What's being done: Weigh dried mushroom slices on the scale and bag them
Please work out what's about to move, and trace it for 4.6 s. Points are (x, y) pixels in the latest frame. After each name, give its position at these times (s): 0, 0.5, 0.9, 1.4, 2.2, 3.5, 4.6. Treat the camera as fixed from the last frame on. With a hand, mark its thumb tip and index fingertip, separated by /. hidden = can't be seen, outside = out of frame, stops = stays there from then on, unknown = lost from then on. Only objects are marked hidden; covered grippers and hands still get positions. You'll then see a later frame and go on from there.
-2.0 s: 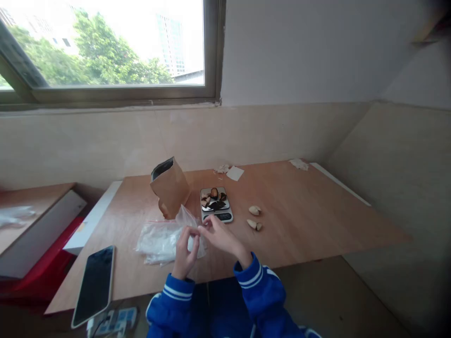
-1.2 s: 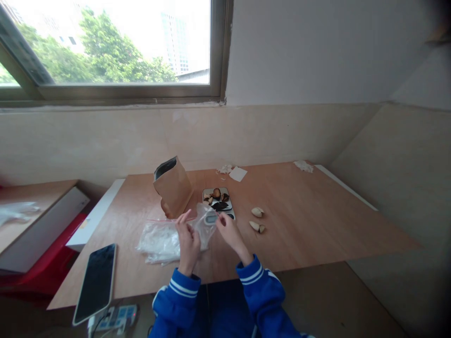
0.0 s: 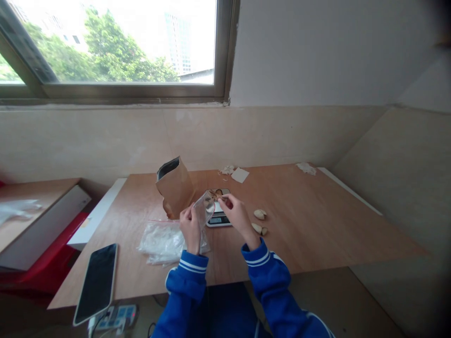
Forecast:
pile of dried mushroom slices: (216, 198) (216, 198) (215, 198) (217, 199) (206, 208) (200, 217) (202, 218)
left hand: (193, 207)/(195, 204) (189, 211)/(192, 207) (189, 212)/(191, 207) (190, 212)/(193, 207) (193, 212)/(197, 207) (190, 214)/(193, 208) (198, 217)/(201, 207)
right hand: (219, 200)/(218, 201) (221, 202)/(222, 188) (220, 199)/(215, 194) (221, 197)/(219, 195) (208, 192)/(208, 197) (210, 200)/(208, 195) (208, 214)/(206, 206)

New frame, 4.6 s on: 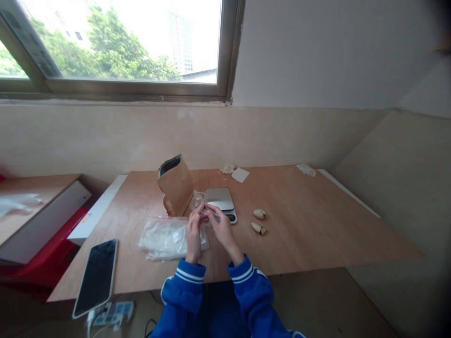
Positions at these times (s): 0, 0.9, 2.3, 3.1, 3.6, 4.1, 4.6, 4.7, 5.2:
clear zip bag: (200, 209) (215, 218) (217, 227) stops
pile of dried mushroom slices: (202, 216) (217, 224) (218, 230) stops
left hand: (198, 214)/(202, 205) (196, 208)/(202, 215) (199, 214)/(202, 224) (202, 216)/(203, 216) stops
right hand: (209, 212)/(206, 204) (229, 205)/(223, 207) (230, 214)/(229, 215) (239, 215)/(235, 213) (239, 215)/(235, 214) (239, 215)/(235, 214) (235, 215)/(233, 213) stops

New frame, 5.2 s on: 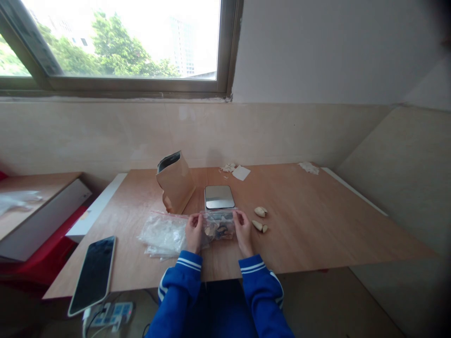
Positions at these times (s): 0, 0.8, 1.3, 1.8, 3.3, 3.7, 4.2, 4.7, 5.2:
left hand: (201, 215)/(202, 217) (202, 216)/(202, 216) (205, 216)/(204, 216) (205, 216)/(204, 216) (207, 218)/(206, 218) (208, 218)/(208, 217) stops
right hand: (235, 213)/(233, 212) (236, 213)/(236, 212) (237, 213)/(236, 213) (238, 213)/(237, 212) (234, 215)/(233, 214) (231, 216)/(230, 215) (229, 217)/(229, 215) stops

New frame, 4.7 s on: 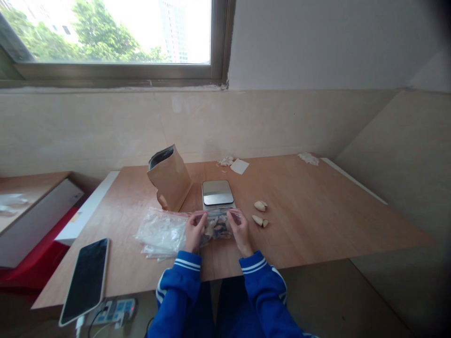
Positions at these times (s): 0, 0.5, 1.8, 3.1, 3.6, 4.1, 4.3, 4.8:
left hand: (207, 215)/(207, 215) (209, 215)/(209, 214) (207, 215)/(208, 213) (204, 213)/(204, 216) (209, 215)/(210, 215) (208, 214)/(208, 216) (208, 214)/(208, 217) (195, 210)/(201, 220)
right hand: (228, 213)/(228, 212) (226, 214)/(225, 213) (212, 212)/(209, 217) (209, 213)/(209, 216) (214, 212)/(211, 216) (214, 212)/(212, 216) (214, 212)/(212, 216) (218, 211)/(215, 213)

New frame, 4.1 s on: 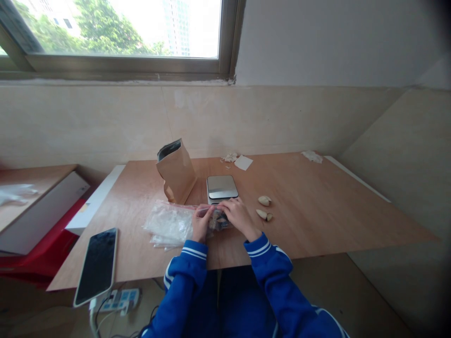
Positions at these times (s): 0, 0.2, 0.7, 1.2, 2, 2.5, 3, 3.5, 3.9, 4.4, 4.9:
clear zip bag: (218, 218) (218, 218) (217, 214) (217, 214) (219, 215) (217, 214) (248, 183) (266, 179) stops
pile of dried mushroom slices: (218, 221) (219, 220) (217, 217) (217, 218) (218, 218) (217, 216) (248, 186) (264, 179) stops
pair of pale mushroom slices: (264, 208) (264, 208) (264, 208) (264, 208) (264, 208) (264, 208) (264, 208) (264, 208) (259, 207) (255, 207) (218, 178)
left hand: (214, 207)/(214, 209) (213, 207)/(213, 210) (201, 203)/(207, 213) (194, 202)/(205, 207) unknown
right hand: (219, 206)/(218, 209) (220, 205)/(217, 210) (223, 204)/(220, 207) (226, 205)/(221, 207) (237, 203)/(231, 206) (233, 207)/(227, 210) (267, 175)/(260, 177) (267, 183)/(275, 176) (255, 208)/(257, 205) (251, 202)/(249, 206) (218, 174)/(217, 178)

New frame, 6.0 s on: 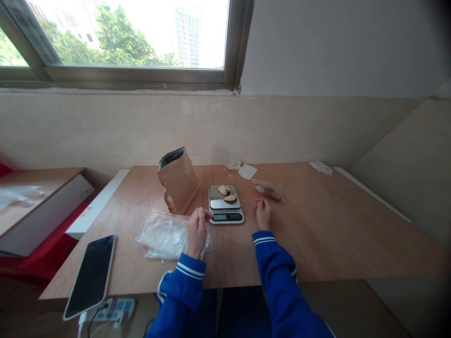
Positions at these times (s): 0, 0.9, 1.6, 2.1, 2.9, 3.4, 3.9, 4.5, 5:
brown paper pouch: (178, 180) (186, 184) (201, 190) (195, 196) (196, 201) (196, 201) (196, 201) stops
left hand: (204, 209)/(211, 218) (176, 183)/(180, 178) (191, 194)/(186, 194) (184, 204)/(180, 213) (190, 219)/(186, 229) (187, 219)/(184, 227) (186, 218)/(183, 227) (180, 216)/(179, 224) (181, 203)/(176, 213)

